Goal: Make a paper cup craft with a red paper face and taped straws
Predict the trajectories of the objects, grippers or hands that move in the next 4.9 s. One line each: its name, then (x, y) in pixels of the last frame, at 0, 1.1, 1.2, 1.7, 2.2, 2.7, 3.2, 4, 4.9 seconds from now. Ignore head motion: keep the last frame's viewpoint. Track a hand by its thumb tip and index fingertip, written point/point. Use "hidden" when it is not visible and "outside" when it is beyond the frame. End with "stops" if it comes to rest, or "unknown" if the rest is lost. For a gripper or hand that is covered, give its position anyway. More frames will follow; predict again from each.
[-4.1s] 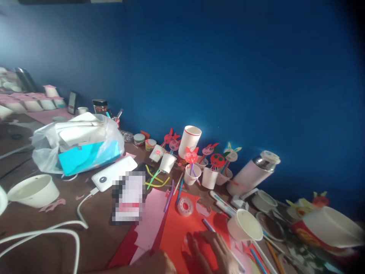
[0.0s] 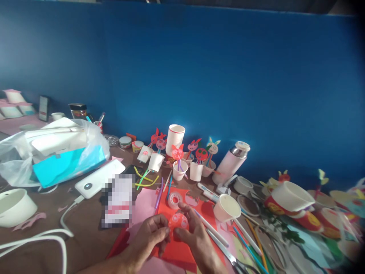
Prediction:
round red paper face: (179, 224) (175, 218) stops
left hand: (172, 227)/(167, 231) (167, 219)/(165, 224) (167, 218)/(165, 224) (169, 218)/(166, 226) (169, 219)/(166, 226) (169, 219)/(165, 228) (168, 216)/(163, 224) (167, 217)/(165, 226) (167, 218)/(165, 229)
right hand: (177, 230)/(179, 207) (185, 220)/(185, 226) (186, 220)/(185, 225) (186, 220)/(185, 225) (186, 220)/(186, 227) (187, 220)/(186, 227) (185, 224)/(184, 229) stops

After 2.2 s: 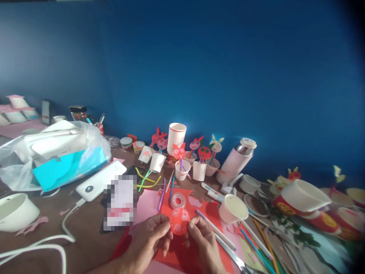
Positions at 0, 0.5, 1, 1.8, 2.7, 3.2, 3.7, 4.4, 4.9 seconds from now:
left hand: (171, 222)/(168, 230) (171, 223)/(168, 232) (170, 220)/(166, 228) (169, 221)/(168, 230) (169, 221)/(168, 233) (169, 221)/(168, 234) (170, 220)/(168, 232) (171, 223)/(170, 234) (174, 260)/(181, 262)
right hand: (190, 223)/(189, 230) (190, 223)/(190, 231) (189, 227)/(187, 233) (186, 228)/(186, 233) (186, 227)/(186, 235) (186, 227)/(186, 234) (185, 227)/(186, 234) (188, 221)/(193, 232) (193, 230)/(193, 238)

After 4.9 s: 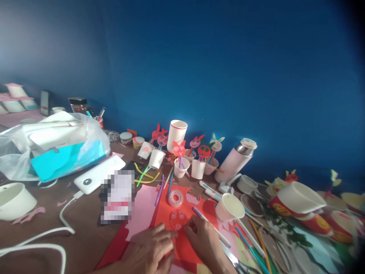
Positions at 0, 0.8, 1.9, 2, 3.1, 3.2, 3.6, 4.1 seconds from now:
white marker with purple cap: (213, 228) (202, 219) (181, 248) (194, 259) (193, 240) (194, 241) (208, 228) (209, 231)
left hand: (170, 254)/(176, 256) (172, 255)/(173, 262) (174, 241)/(174, 240) (174, 236)/(173, 237) (183, 256)/(174, 264) (184, 260)/(178, 269) (175, 271)/outside (172, 258)/(178, 251)
right hand: (189, 226)/(189, 234) (197, 213)/(201, 224) (188, 248)/(182, 248) (196, 249)/(182, 238) (176, 245)/(174, 256) unknown

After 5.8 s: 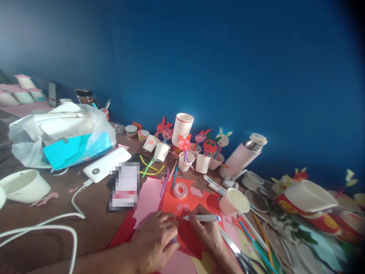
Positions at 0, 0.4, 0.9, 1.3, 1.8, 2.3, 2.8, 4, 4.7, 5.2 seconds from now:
white marker with purple cap: (202, 218) (202, 218) (202, 218) (203, 217) (206, 215) (211, 215) (205, 217) (209, 215) (218, 247) (212, 251)
left hand: (178, 242)/(178, 240) (178, 243)/(178, 239) (176, 241)/(176, 240) (176, 242)/(177, 241) (176, 242)/(177, 241) (178, 241)/(178, 241) (177, 242)/(177, 241) (179, 244)/(178, 246) (180, 225)/(184, 235) (183, 229)/(184, 239)
right hand: (191, 214)/(195, 223) (190, 214)/(194, 222) (191, 214)/(194, 222) (192, 212)/(196, 222) (195, 211)/(199, 220) (199, 209)/(201, 219) (193, 214)/(197, 222) (198, 210)/(200, 217) (210, 234)/(209, 246) (202, 239)/(205, 254)

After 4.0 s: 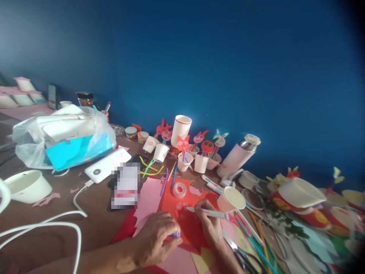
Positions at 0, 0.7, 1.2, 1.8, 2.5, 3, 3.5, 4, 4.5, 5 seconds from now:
white marker with purple cap: (208, 212) (216, 242) (210, 245) (206, 246) (200, 241) (202, 246) (201, 244) (216, 229) (208, 211) (205, 215)
left hand: (179, 239)/(178, 241) (180, 222)/(183, 231) (183, 225)/(183, 235) (184, 228)/(184, 232) (183, 231)/(183, 229) (185, 235)/(189, 242) (184, 238)/(190, 238) (183, 237)/(186, 224) (183, 240)/(184, 247) (182, 239)/(184, 246)
right hand: (197, 208)/(199, 215) (208, 229)/(207, 241) (201, 234)/(204, 248) (196, 234)/(198, 247) (197, 232)/(195, 244) (195, 234)/(194, 247) unknown

